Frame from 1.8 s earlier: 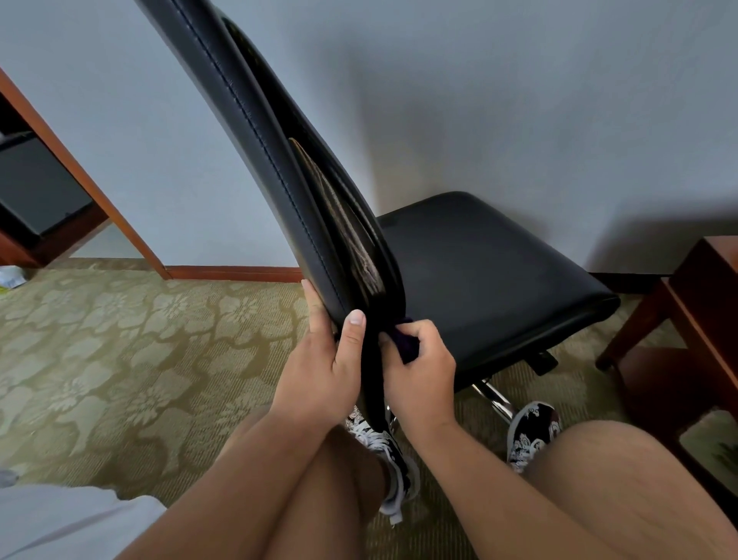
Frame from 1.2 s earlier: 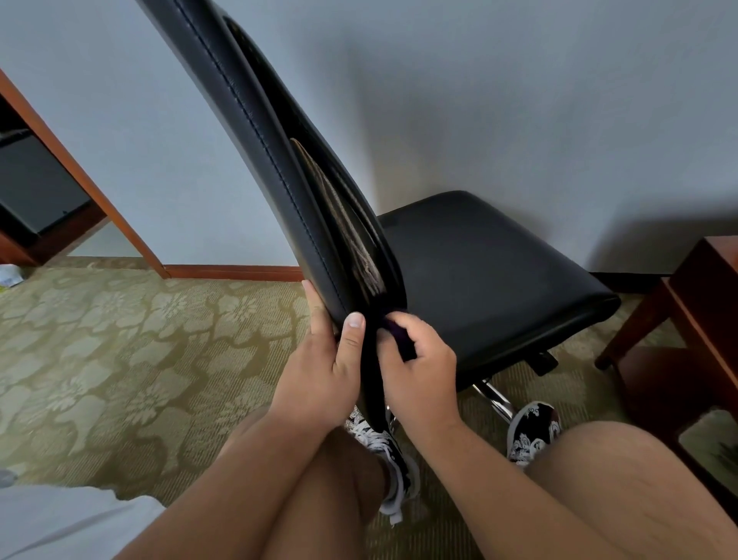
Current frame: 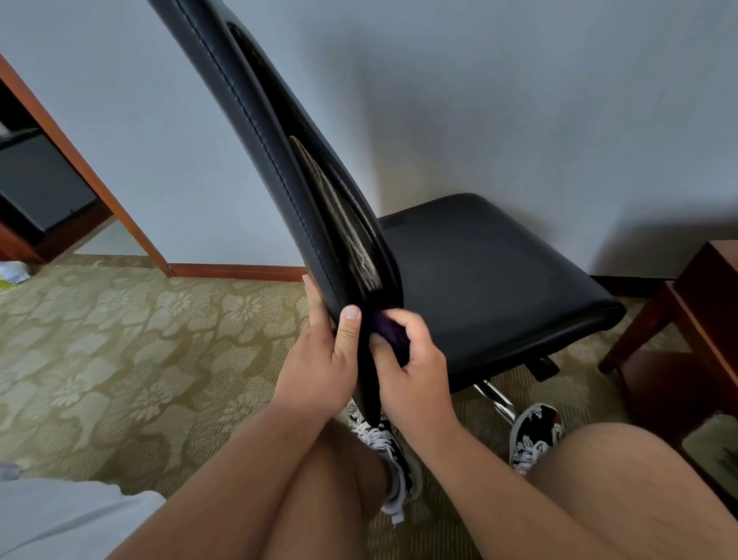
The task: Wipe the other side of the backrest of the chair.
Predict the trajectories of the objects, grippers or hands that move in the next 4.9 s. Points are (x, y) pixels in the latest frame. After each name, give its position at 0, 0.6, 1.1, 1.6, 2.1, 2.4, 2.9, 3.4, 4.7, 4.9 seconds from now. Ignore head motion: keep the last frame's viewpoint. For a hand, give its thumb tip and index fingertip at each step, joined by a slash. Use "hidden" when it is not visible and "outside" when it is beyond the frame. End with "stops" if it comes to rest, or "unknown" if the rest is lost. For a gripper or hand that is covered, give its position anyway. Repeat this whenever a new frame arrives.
purple cloth: (391, 331) (391, 339) (383, 304) (386, 294) (394, 318) (389, 296) (389, 298) (396, 299) (386, 263) (398, 283)
black leather swivel chair: (421, 274) (423, 271) (421, 267) (421, 257) (423, 264) (424, 254) (424, 256) (430, 255) (435, 242) (424, 244)
left hand: (357, 306)/(324, 268) (359, 307)/(323, 269) (352, 306)/(329, 271) (353, 305)/(326, 268) (349, 304)/(327, 271) (351, 306)/(326, 268) (352, 305)/(325, 268) (352, 287)/(314, 252) (344, 256)/(323, 245) (342, 253)/(319, 238)
right hand: (374, 335)/(377, 313) (382, 340)/(376, 328) (363, 299)/(367, 298) (365, 286)/(384, 286) (373, 308)/(394, 318) (367, 286)/(380, 288) (368, 289)/(383, 297) (405, 299)/(412, 283) (372, 263)/(382, 246) (382, 281)/(392, 267)

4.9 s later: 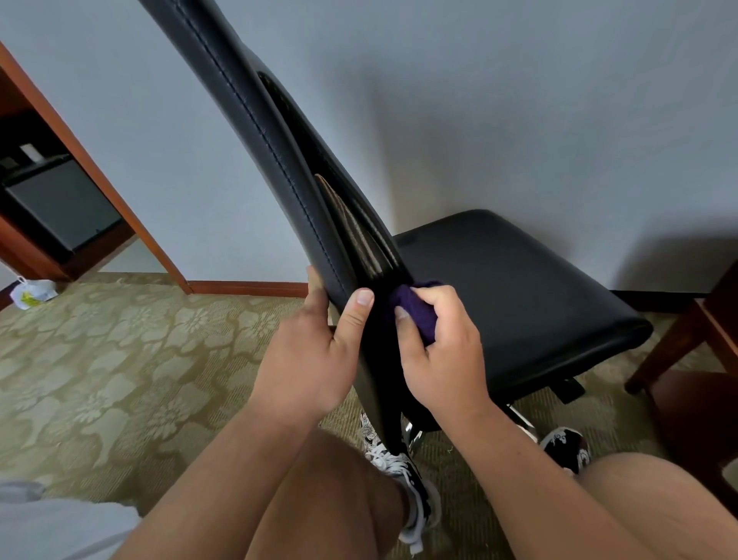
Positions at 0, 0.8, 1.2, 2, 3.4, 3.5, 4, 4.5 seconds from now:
purple cloth: (415, 311) (406, 313) (383, 267) (359, 236) (330, 231) (319, 209) (364, 284) (348, 251)
black leather swivel chair: (442, 274) (437, 276) (470, 267) (446, 262) (432, 262) (430, 261) (433, 269) (436, 275)
left hand: (360, 286)/(335, 267) (357, 278)/(339, 278) (337, 212)/(297, 203) (315, 215)/(269, 182) (290, 215)/(266, 216) (291, 215)/(272, 223) (292, 214)/(256, 194) (297, 221)/(260, 201)
right hand: (399, 309)/(409, 295) (394, 314)/(403, 297) (373, 265)/(381, 242) (342, 235)/(349, 214) (317, 228)/(328, 216) (304, 211)/(315, 195) (359, 283)/(370, 271) (341, 254)/(354, 242)

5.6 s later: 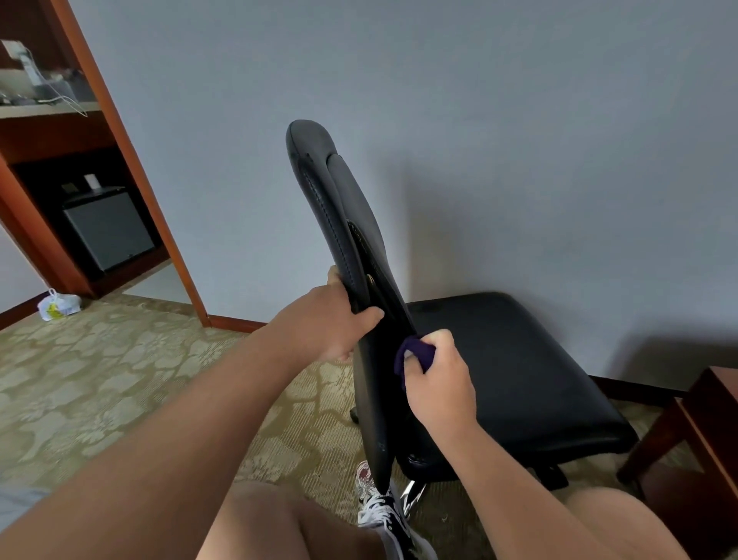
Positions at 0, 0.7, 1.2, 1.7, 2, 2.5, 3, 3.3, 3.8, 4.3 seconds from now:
purple cloth: (415, 352) (396, 309) (393, 301) (402, 356) (397, 322) (397, 342) (381, 262) (389, 307) (382, 255) (401, 332)
black leather swivel chair: (475, 356) (469, 348) (462, 341) (455, 340) (461, 344) (457, 345) (469, 340) (464, 346) (471, 340) (473, 340)
left hand: (377, 310)/(345, 282) (361, 193)/(348, 191) (340, 184)/(326, 197) (337, 178)/(326, 193) stops
right hand: (408, 352)/(419, 347) (379, 307)/(394, 298) (375, 295)/(387, 287) (388, 354)/(396, 349) (379, 320)/(390, 310) (390, 345)/(392, 327) (370, 260)/(367, 246) (381, 307)/(379, 291) (372, 246)/(368, 239) (403, 334)/(407, 331)

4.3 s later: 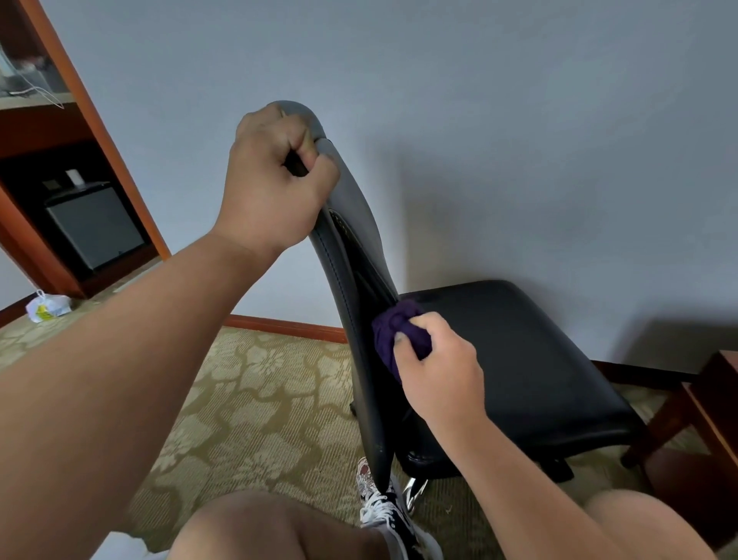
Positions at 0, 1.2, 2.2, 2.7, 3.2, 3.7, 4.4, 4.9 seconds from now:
purple cloth: (398, 331) (353, 241) (299, 211) (319, 244) (325, 249) (315, 244) (325, 262) (331, 262)
black leather swivel chair: (479, 341) (461, 325) (428, 308) (427, 317) (391, 358) (389, 351) (420, 326) (424, 325)
left hand: (316, 157)/(306, 178) (300, 138)/(289, 165) (268, 137)/(267, 165) (269, 136)/(264, 166) (267, 136)/(258, 163) (269, 136)/(266, 165) stops
right hand: (401, 333)/(405, 329) (335, 235)/(342, 224) (289, 197)/(288, 194) (309, 230)/(310, 228) (315, 171)/(324, 191) (297, 178)/(297, 183) (319, 252)/(320, 242) (325, 257)/(331, 250)

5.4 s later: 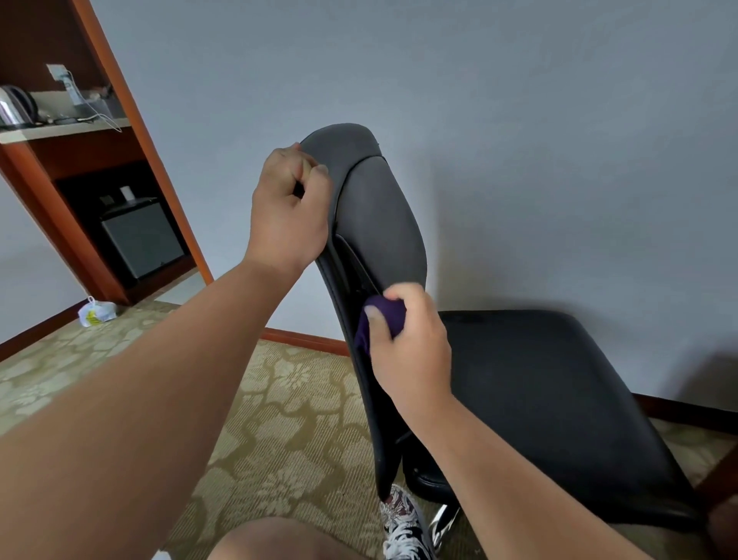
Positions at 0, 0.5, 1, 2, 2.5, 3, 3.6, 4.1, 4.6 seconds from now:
purple cloth: (384, 315) (380, 312) (350, 315) (347, 332) (362, 340) (358, 299) (380, 385) (381, 335) (381, 365)
black leather swivel chair: (466, 378) (465, 376) (474, 371) (475, 366) (497, 359) (457, 377) (453, 375) (470, 378) (450, 383)
right hand: (372, 307)/(385, 296) (371, 306)/(388, 303) (360, 302)/(355, 280) (370, 304)/(347, 299) (381, 318)/(353, 286) (366, 294)/(362, 260) (383, 375)/(383, 353) (383, 338)/(381, 323) (372, 357)/(377, 345)

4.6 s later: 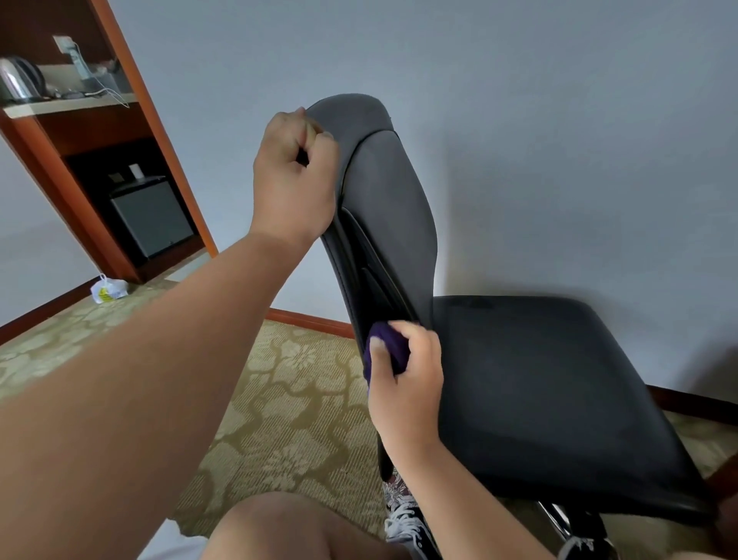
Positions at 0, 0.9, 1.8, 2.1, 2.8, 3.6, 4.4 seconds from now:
purple cloth: (387, 346) (382, 337) (412, 372) (383, 245) (394, 203) (360, 199) (348, 212)
black leather swivel chair: (459, 367) (448, 363) (477, 363) (493, 350) (467, 359) (424, 324) (411, 328)
left hand: (319, 143)/(316, 170) (318, 142)/(309, 169) (326, 145)/(317, 173) (328, 144)/(318, 178) (332, 97)/(326, 102) (302, 127)/(313, 99) (303, 129)/(325, 127)
right hand: (378, 339)/(384, 326) (380, 329)/(386, 322) (414, 358)/(425, 350) (373, 253)/(366, 232) (391, 202)/(383, 155) (348, 158)/(349, 177) (332, 195)/(328, 191)

